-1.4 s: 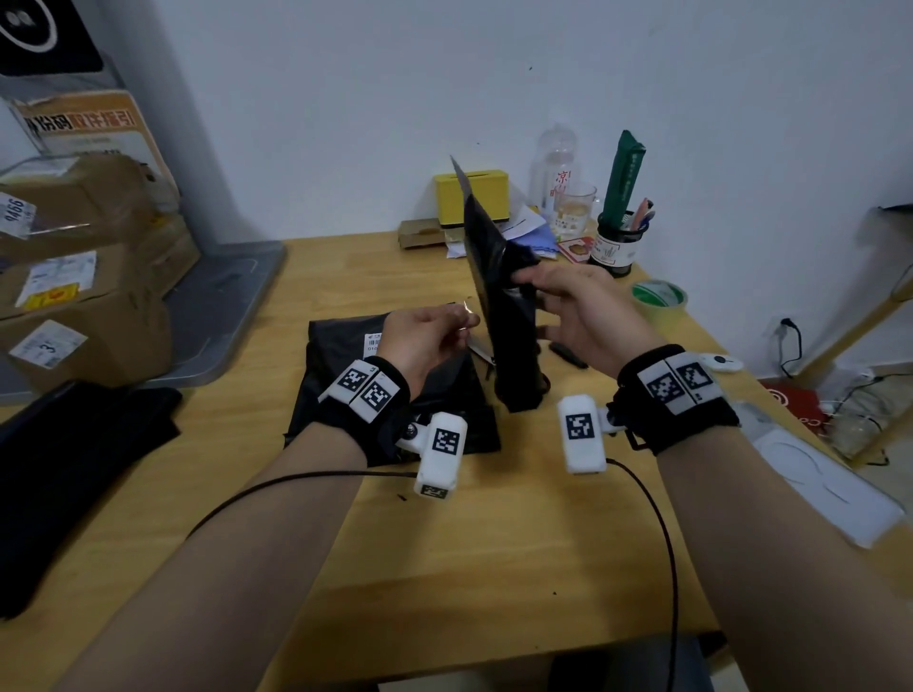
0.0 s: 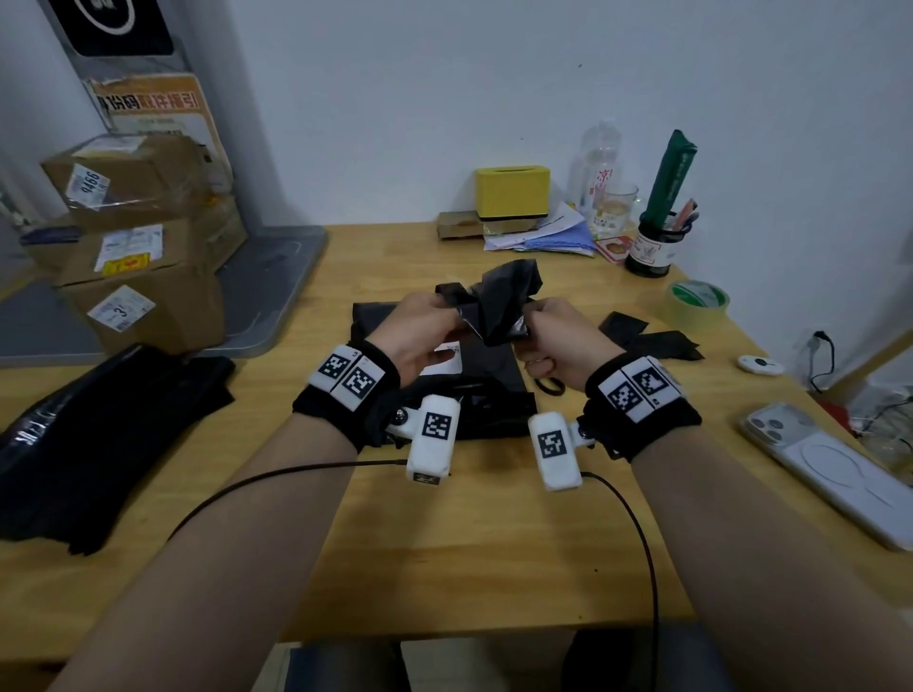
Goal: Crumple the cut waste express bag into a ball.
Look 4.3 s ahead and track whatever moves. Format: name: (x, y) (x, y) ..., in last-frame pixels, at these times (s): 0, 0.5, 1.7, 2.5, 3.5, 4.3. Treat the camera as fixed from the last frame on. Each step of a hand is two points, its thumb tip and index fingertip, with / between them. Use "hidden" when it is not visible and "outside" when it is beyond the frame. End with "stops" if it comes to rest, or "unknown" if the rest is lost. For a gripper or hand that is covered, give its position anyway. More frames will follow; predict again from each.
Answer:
cut black plastic waste bag: (498, 300) (490, 300) (471, 310) (500, 309) (571, 310) (576, 310)
left hand: (474, 315)/(482, 313) (465, 322)/(468, 319) (455, 322)/(456, 320) (445, 322)/(458, 340) (503, 344)/(503, 352) (529, 367)/(502, 370)
right hand: (511, 328)/(521, 327) (560, 313)/(564, 329) (464, 316)/(478, 314) (493, 324)/(500, 327) (570, 312)/(552, 321) (578, 314)/(564, 320)

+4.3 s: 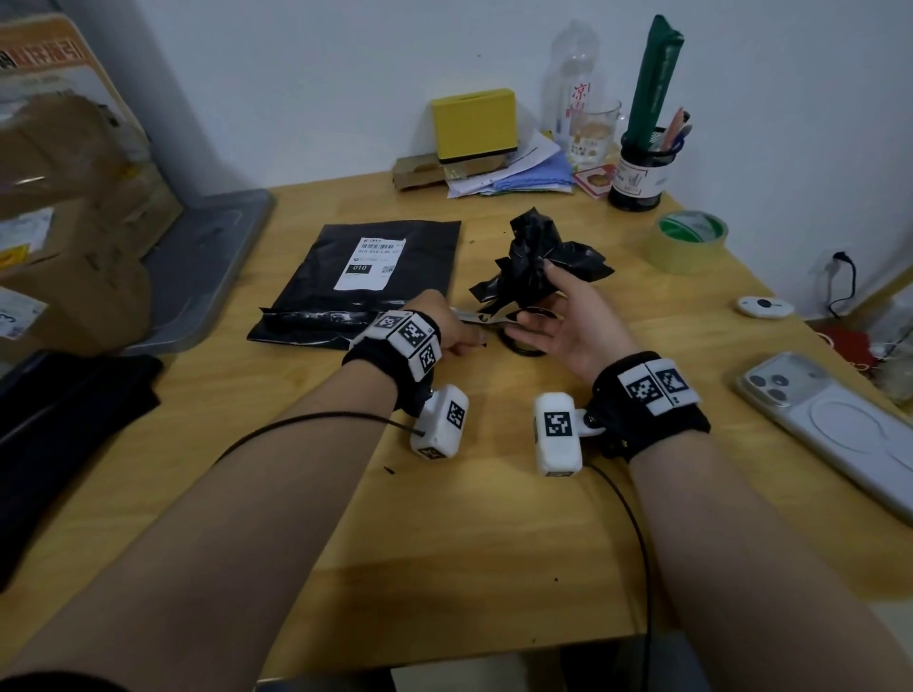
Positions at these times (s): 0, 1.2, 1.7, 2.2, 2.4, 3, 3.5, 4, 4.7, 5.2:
cut black plastic waste bag: (538, 263) (508, 279) (521, 278) (486, 313) (438, 331) (486, 327) (504, 378) (554, 435) (781, 562) outside
left hand: (490, 334)/(462, 340) (447, 372)/(439, 368) (482, 381)/(428, 355) (437, 342)/(435, 344) (423, 336)/(428, 341) (389, 391)/(389, 388) (411, 472)/(368, 460) (396, 464)/(365, 488) (735, 608)/(708, 603) outside
right hand: (538, 268)/(527, 276) (513, 283)/(500, 295) (524, 280)/(513, 292) (483, 316)/(487, 328) (441, 333)/(442, 345) (493, 329)/(490, 338) (503, 380)/(507, 388) (558, 437)/(556, 441) (790, 580)/(755, 557) outside

